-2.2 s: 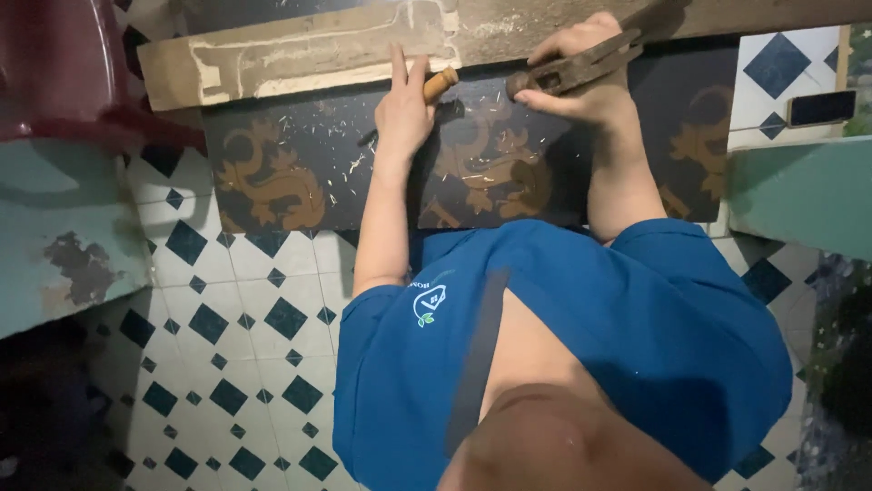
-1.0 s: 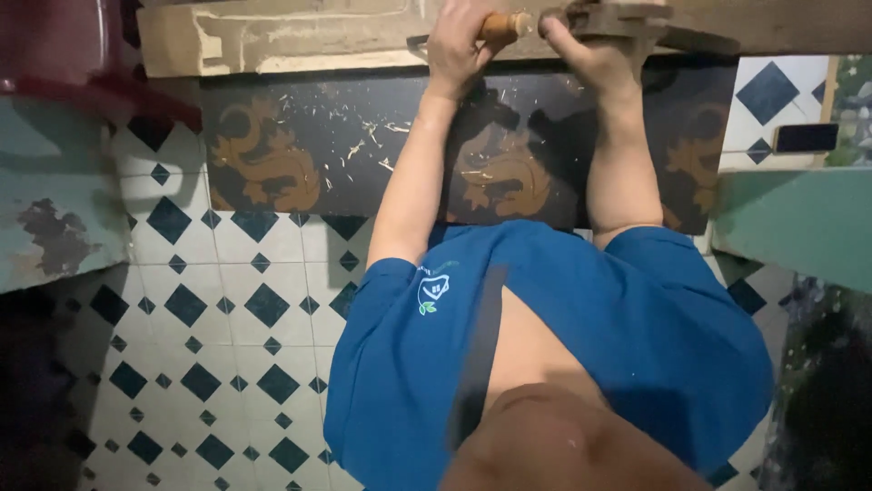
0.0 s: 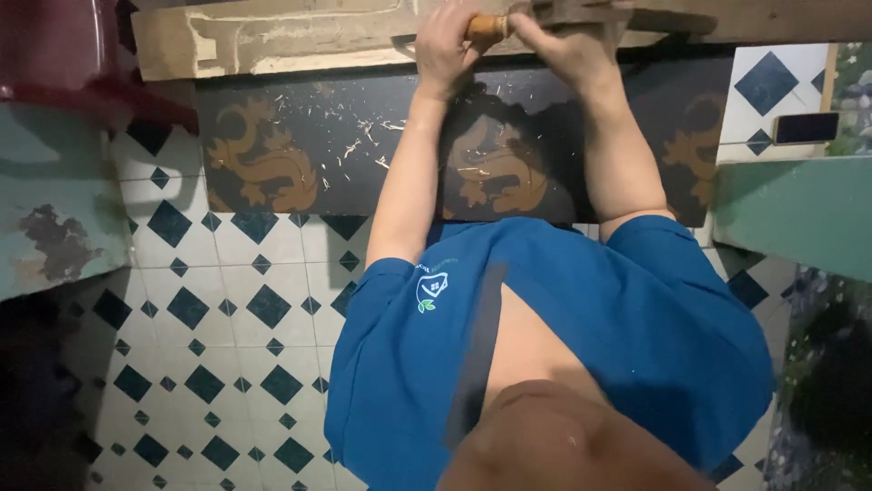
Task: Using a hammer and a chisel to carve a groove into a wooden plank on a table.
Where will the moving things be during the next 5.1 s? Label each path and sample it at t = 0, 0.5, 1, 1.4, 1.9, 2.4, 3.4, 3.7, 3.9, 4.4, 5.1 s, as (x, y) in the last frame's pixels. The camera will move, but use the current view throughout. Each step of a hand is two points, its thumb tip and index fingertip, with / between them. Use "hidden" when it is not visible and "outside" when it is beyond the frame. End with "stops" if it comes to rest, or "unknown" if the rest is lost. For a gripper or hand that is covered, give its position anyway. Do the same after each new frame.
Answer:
chisel with orange wooden handle: (473, 27) (498, 31) (496, 28) (510, 42) (506, 38) (497, 32) (501, 36) stops
rusty claw hammer: (579, 14) (628, 13) (606, 13) (623, 14) (623, 19) (601, 15) (598, 30) (598, 21) (602, 21) (632, 13) (575, 37)
left hand: (501, 30)/(482, 21) (522, 35)/(509, 20) (519, 32)/(506, 16) (527, 45)/(514, 29) (531, 43)/(515, 25) (518, 31)/(505, 13) (510, 44)/(510, 20) (505, 35)/(504, 17) (509, 39)/(503, 19) (516, 37)/(509, 21) (514, 54)/(505, 22)
right hand: (520, 21)/outside (558, 21)/outside (538, 21)/outside (539, 16)/outside (547, 23)/(576, 0) (533, 27)/(564, 1) (535, 39)/(564, 11) (531, 28)/(556, 24) (541, 29)/(547, 23) (576, 18)/(584, 17) (511, 46)/(530, 29)

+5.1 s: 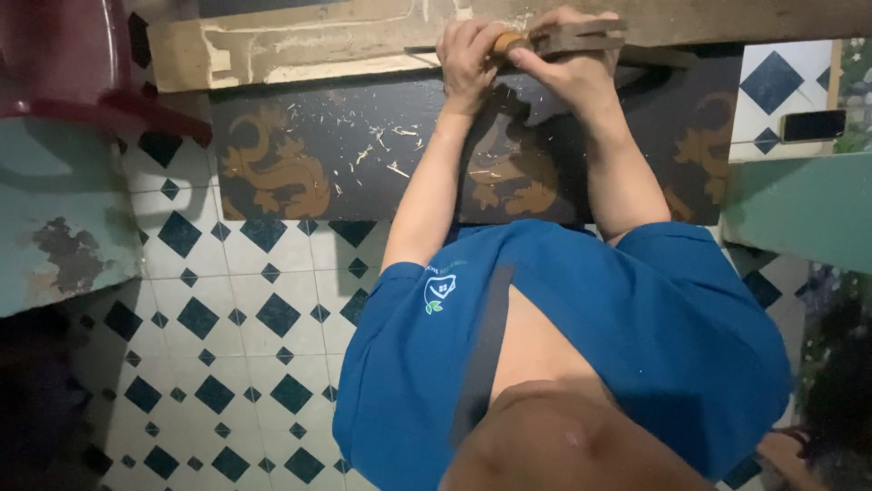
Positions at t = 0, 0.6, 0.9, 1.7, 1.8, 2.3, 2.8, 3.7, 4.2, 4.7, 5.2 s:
chisel with orange wooden handle: (496, 44) (496, 45) (487, 38) (497, 57) (488, 48) (487, 36) (482, 53) (468, 57) (462, 60) (458, 69) (449, 65)
rusty claw hammer: (572, 38) (608, 25) (578, 37) (608, 45) (606, 46) (585, 32) (549, 52) (554, 52) (591, 52) (557, 49) (560, 51)
left hand: (513, 58)/(503, 27) (498, 52)/(501, 27) (487, 46)/(494, 25) (500, 66)/(508, 42) (488, 62)/(499, 36) (508, 38)/(496, 19) (500, 68)/(491, 40) (495, 72)/(471, 58) (502, 77)/(463, 64) (499, 85)/(465, 68) (485, 82)/(453, 71)
right hand: (509, 49)/(528, 33) (548, 28)/(566, 2) (523, 48)/(545, 28) (552, 53)/(573, 31) (549, 53)/(570, 32) (531, 45)/outside (499, 71)/(509, 44) (496, 61)/(506, 45) (535, 61)/(552, 33) (502, 55)/(519, 34) (503, 61)/(515, 38)

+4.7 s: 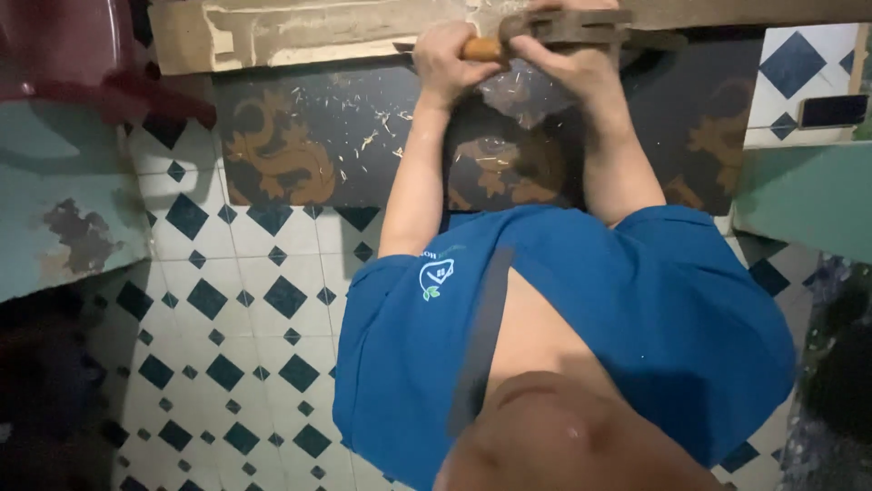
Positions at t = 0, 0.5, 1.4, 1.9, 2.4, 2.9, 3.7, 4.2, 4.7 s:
chisel with orange wooden handle: (467, 49) (457, 45) (453, 48) (444, 43) (439, 43) (445, 41) (447, 32) (445, 27) (445, 19)
rusty claw hammer: (572, 29) (576, 31) (536, 34) (532, 39) (540, 41) (518, 50) (526, 26) (535, 22) (538, 8)
left hand: (509, 67)/(474, 48) (495, 63)/(461, 51) (482, 58)/(457, 58) (473, 51)/(449, 49) (475, 60)/(438, 53) (475, 43)/(452, 44) (456, 20)/(451, 32) (444, 19)/(449, 26) (454, 10)/(450, 19)
right hand: (514, 34)/(532, 12) (515, 41)/(528, 16) (480, 50)/(491, 29) (479, 48)/(488, 38) (482, 54)/(492, 32) (466, 73)/(480, 39) (468, 43)/(483, 15) (478, 43)/(491, 8) (483, 20)/outside

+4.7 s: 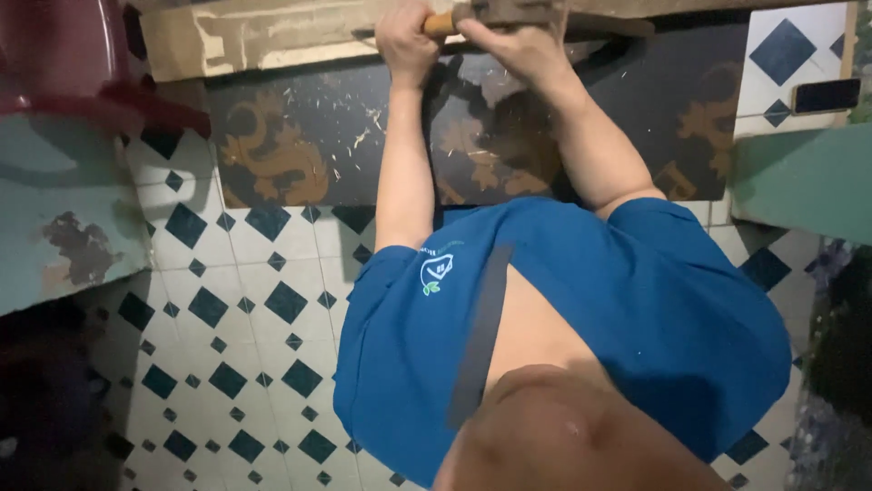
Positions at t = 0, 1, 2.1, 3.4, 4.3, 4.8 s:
chisel with orange wooden handle: (428, 26) (409, 39) (431, 33) (424, 26) (422, 29) (429, 35)
rusty claw hammer: (518, 12) (508, 36) (509, 29) (510, 12) (518, 30) (526, 30)
left hand: (436, 17)/(433, 25) (427, 20)/(414, 37) (433, 24)/(434, 38) (423, 25)/(427, 29) (425, 16)/(429, 31) (432, 21)/(434, 38)
right hand: (465, 25)/outside (454, 48)/(465, 22) (455, 37)/(470, 13) (492, 34)/(456, 21) (464, 37)/(475, 22) (470, 40)/(484, 14)

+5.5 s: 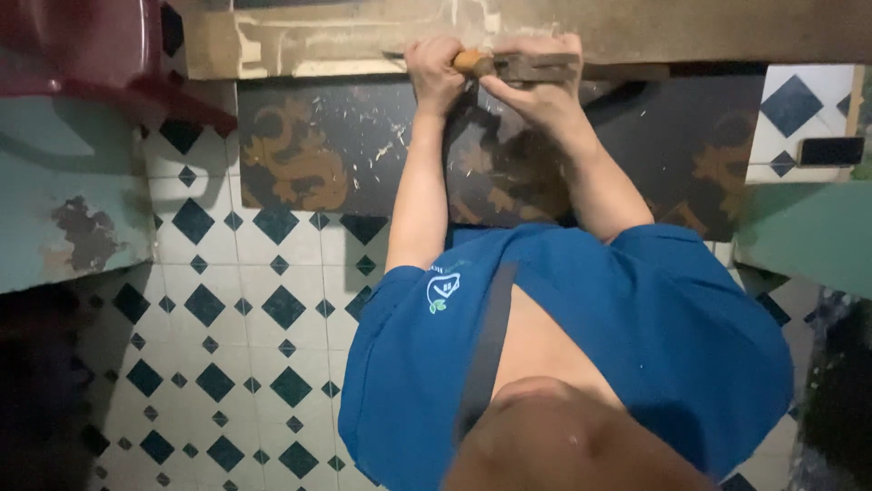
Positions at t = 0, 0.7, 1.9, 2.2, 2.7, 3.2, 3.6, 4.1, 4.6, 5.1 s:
chisel with orange wooden handle: (459, 61) (460, 66) (465, 69) (463, 66) (451, 62) (442, 57) (436, 53) (440, 54) (467, 54) (470, 51)
rusty claw hammer: (531, 68) (552, 74) (546, 74) (541, 84) (548, 68) (531, 66) (530, 59) (533, 61) (564, 67) (558, 67)
left hand: (452, 60)/(457, 60) (455, 66)/(462, 67) (467, 63)/(472, 65) (461, 62)/(468, 63) (474, 49)/(458, 62) (453, 50)/(450, 59) (452, 48)/(447, 55) (440, 59)/(445, 54) (464, 59)/(473, 53) (467, 42)/(479, 32)
right hand: (490, 76)/(506, 59) (500, 85)/(512, 56) (500, 90)/(506, 56) (502, 92)/(508, 57) (504, 82)/(516, 41) (481, 80)/(494, 40) (477, 70)/(494, 39) (488, 78)/(497, 41) (514, 83)/(526, 45) (508, 85)/(518, 44)

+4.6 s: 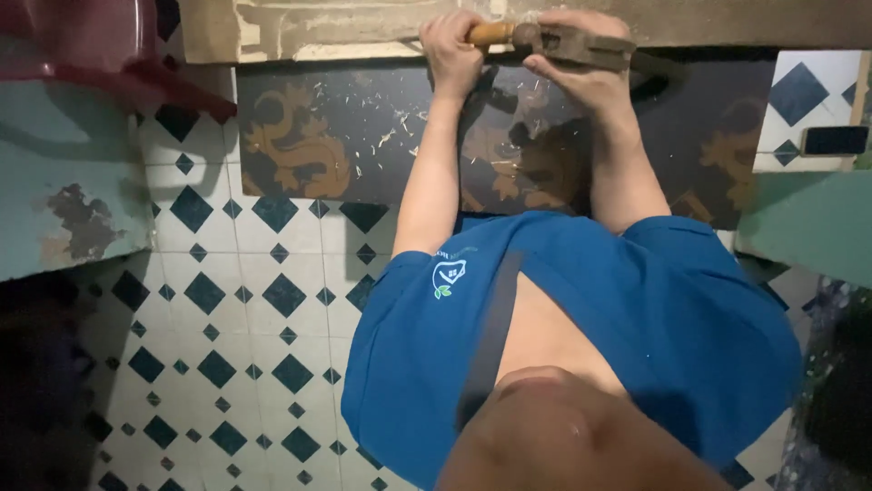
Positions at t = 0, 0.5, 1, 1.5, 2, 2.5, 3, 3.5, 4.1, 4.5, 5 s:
chisel with orange wooden handle: (474, 34) (476, 31) (479, 36) (471, 39) (467, 35) (465, 27) (448, 20) (443, 16) (443, 28) (458, 21) (457, 21)
rusty claw hammer: (578, 46) (572, 46) (576, 51) (574, 48) (561, 45) (577, 34) (545, 32) (542, 45) (564, 23) (569, 37) (566, 33)
left hand: (471, 39)/(481, 33) (473, 22)/(487, 11) (472, 42)/(488, 26) (462, 44)/(480, 36) (456, 41)/(473, 33) (458, 28)/(471, 30) (456, 13)/(460, 23) (457, 2)/(454, 10) (450, 12)/(455, 11) (459, 21)/(473, 8) (454, 22)/(469, 17)
right hand: (526, 63)/(539, 22) (520, 66)/(531, 22) (523, 69)/(536, 26) (523, 64)/(534, 22) (508, 57)/(520, 25) (526, 45)/(541, 1) (507, 44)/(510, 16) (498, 48)/(504, 25) (515, 35)/outside (525, 55)/(527, 12) (518, 47)/(531, 8)

